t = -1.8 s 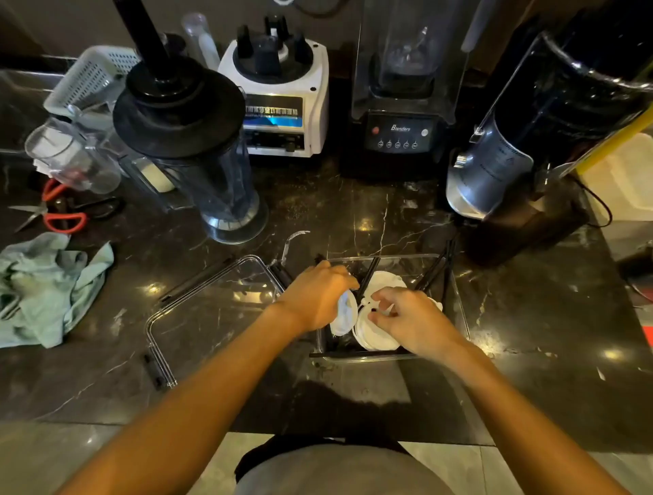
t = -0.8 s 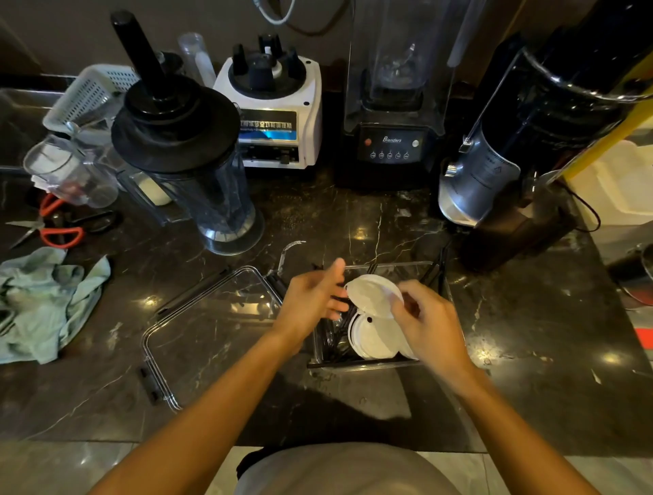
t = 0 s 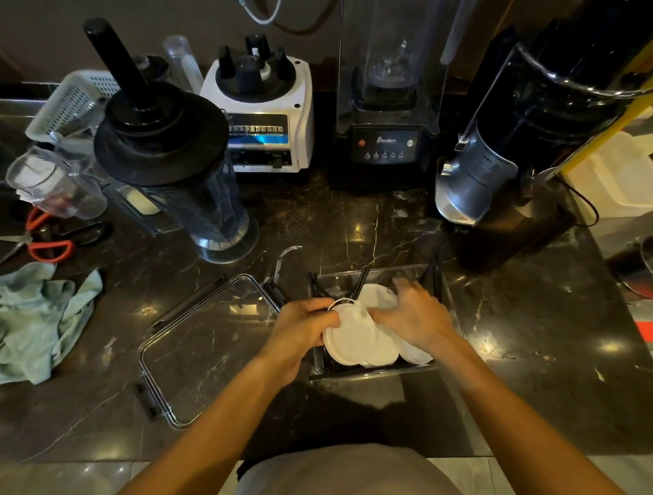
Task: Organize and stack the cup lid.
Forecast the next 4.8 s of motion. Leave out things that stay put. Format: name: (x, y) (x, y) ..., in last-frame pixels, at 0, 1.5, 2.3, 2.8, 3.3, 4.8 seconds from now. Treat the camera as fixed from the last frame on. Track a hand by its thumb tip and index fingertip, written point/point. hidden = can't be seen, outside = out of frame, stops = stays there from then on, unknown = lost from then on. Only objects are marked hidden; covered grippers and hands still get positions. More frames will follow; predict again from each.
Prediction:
stack of white cup lids: (354, 334) (365, 327) (320, 315) (322, 317) (321, 316) (369, 331)
white cup lid: hidden hidden (370, 341) (357, 343) (349, 344) hidden
left hand: (338, 322)/(347, 307) (359, 315)/(366, 306) (312, 304)/(318, 300) (310, 305)/(322, 303) (311, 301)/(321, 299) (363, 310)/(371, 313)
right hand: (364, 310)/(390, 288) (358, 366)/(370, 293) (366, 356)/(381, 311) (368, 344)/(375, 323) (359, 341)/(368, 329) (386, 315)/(388, 322)

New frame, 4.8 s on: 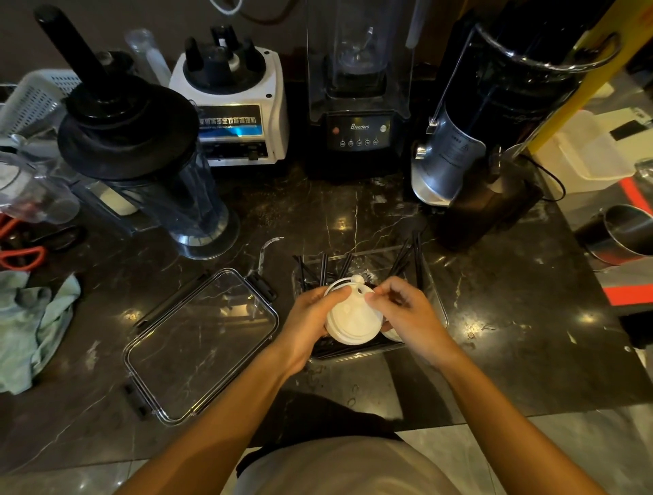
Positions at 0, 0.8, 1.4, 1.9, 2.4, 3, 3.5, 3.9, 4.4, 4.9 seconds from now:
stack of white cup lids: (353, 312) (347, 307) (280, 290) (233, 317) (229, 316) (240, 317) (240, 317) (240, 317) (240, 317) (234, 319)
white cup lid: (393, 331) (397, 316) (400, 312) (400, 312) (400, 312) (399, 315) (395, 315) (393, 287) (265, 280) (239, 314)
left hand: (345, 291)/(353, 295) (342, 296)/(337, 283) (277, 287)/(278, 272) (224, 325)/(224, 320) (221, 305)/(212, 296) (397, 319)/(386, 308) (397, 314)/(377, 299) (382, 293)/(374, 275) (246, 286)/(243, 291) (216, 318)/(216, 322)
right hand: (367, 294)/(370, 301) (401, 296)/(402, 290) (280, 331)/(287, 259) (240, 346)/(242, 294) (238, 318)/(247, 268) (413, 311)/(415, 300) (410, 312)/(409, 299) (398, 271)/(401, 258) (257, 293)/(262, 254) (240, 345)/(233, 286)

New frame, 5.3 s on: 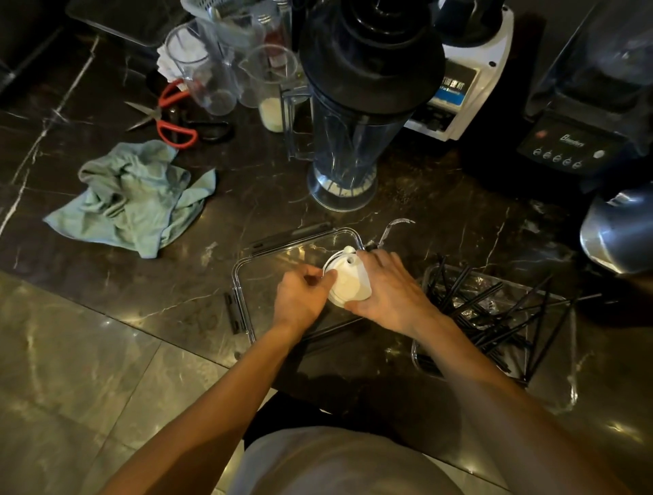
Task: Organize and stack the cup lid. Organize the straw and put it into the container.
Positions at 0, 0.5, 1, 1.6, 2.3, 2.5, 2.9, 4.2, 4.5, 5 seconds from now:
bundle of black straws: (490, 319) (490, 319) (490, 319) (498, 330) (500, 334) (506, 333) (503, 329) (461, 304) (460, 302) (464, 309)
left hand: (332, 273)/(327, 276) (333, 272)/(324, 270) (451, 286)/(443, 277) (478, 340)/(441, 301) (486, 335)/(470, 323) (489, 328)/(489, 325) (511, 323)/(499, 317) (466, 295)/(463, 291) (464, 301)/(462, 292) (486, 314)/(459, 298)
right hand: (345, 305)/(355, 249) (343, 308)/(362, 245) (486, 299)/(493, 292) (512, 337)/(548, 325) (540, 359)/(536, 366) (524, 352)/(529, 366) (503, 329)/(510, 318) (514, 324)/(510, 310) (488, 322)/(491, 303) (489, 321)/(487, 307)

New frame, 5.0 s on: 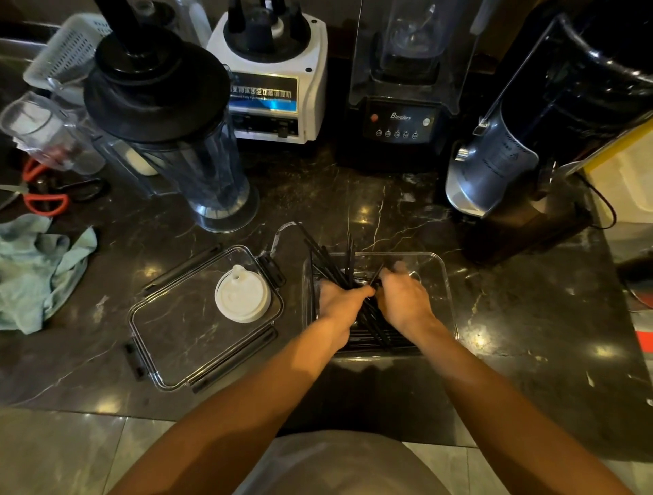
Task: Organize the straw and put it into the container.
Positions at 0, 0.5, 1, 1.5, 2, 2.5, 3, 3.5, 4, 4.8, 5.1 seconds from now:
bundle of black straws: (352, 289) (360, 284) (359, 283) (355, 284) (354, 272) (356, 281) (340, 272) (338, 272) (334, 270) (322, 253) (320, 250)
small bunch of black straws: (372, 342) (372, 342) (372, 342) (372, 342) (372, 342) (372, 342) (363, 346) (364, 347) (369, 351) (377, 347) (440, 325)
left hand: (373, 287)/(353, 280) (383, 287)/(371, 287) (384, 284)/(373, 283) (372, 283)/(369, 284) (373, 275)/(374, 272) (368, 288)/(374, 287) (351, 276)/(356, 272) (352, 276)/(355, 270) (350, 263)/(354, 260) (337, 243)/(340, 237) (335, 242)/(338, 237)
right hand: (383, 293)/(380, 281) (386, 293)/(386, 283) (391, 297)/(384, 289) (388, 312)/(373, 307) (414, 290)/(406, 282) (389, 339)/(388, 317) (382, 347)/(384, 340) (375, 351)/(377, 344) (377, 352)/(374, 344) (398, 355)/(384, 335) (443, 333)/(441, 335)

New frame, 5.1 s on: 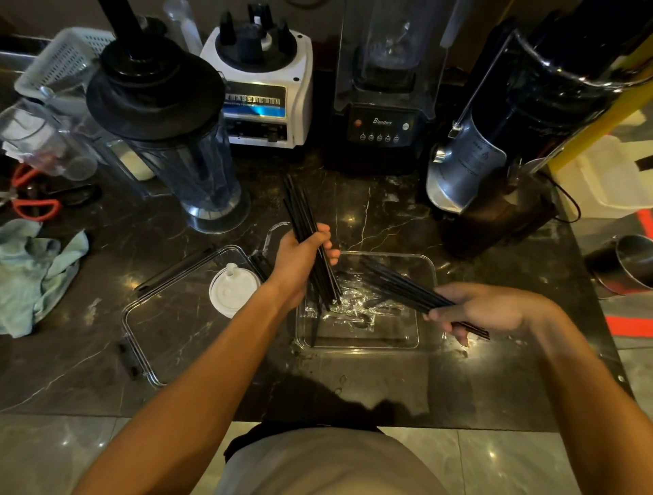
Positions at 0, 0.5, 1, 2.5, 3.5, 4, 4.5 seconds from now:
bundle of black straws: (311, 243) (334, 266) (261, 256) (205, 283) (165, 306) (184, 329) (143, 307)
small bunch of black straws: (423, 297) (347, 265) hidden hidden hidden hidden hidden
left hand: (325, 235)/(328, 231) (341, 245)/(346, 249) (273, 234)/(270, 233) (199, 253)/(205, 253) (178, 299)/(182, 293) (186, 306)/(190, 300) (151, 286)/(154, 286)
right hand: (428, 316)/(426, 317) (346, 286)/(343, 264) (328, 293)/(329, 296) (226, 261)/(223, 278) (126, 204)/(115, 215) (122, 280)/(124, 285) (146, 351)/(153, 330)

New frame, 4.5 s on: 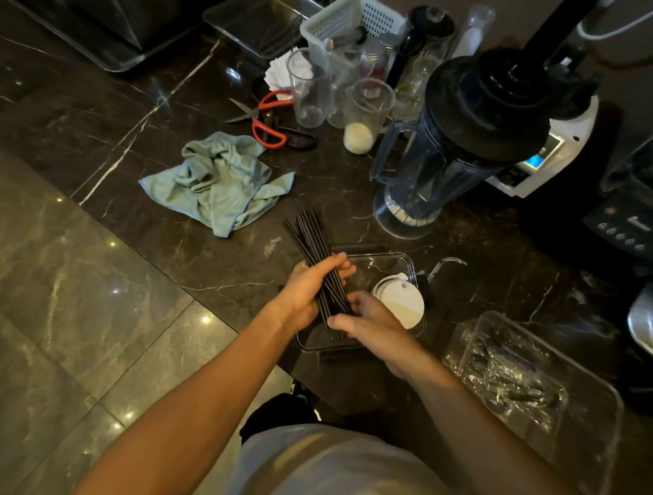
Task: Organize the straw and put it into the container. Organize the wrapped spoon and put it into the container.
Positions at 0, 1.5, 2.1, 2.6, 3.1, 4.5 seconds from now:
bundle of black straws: (323, 270) (349, 295) (347, 296) (344, 287) stops
left hand: (347, 260)/(348, 262) (342, 292)/(336, 282) (342, 285)/(332, 272) (477, 311)/(475, 293) (529, 398)/(534, 374) (507, 368)/(512, 377)
right hand: (329, 320)/(334, 302) (346, 318)/(368, 321) (365, 319)/(369, 326) (501, 342)/(497, 340) (530, 411)/(537, 384) (559, 401)/(558, 394)

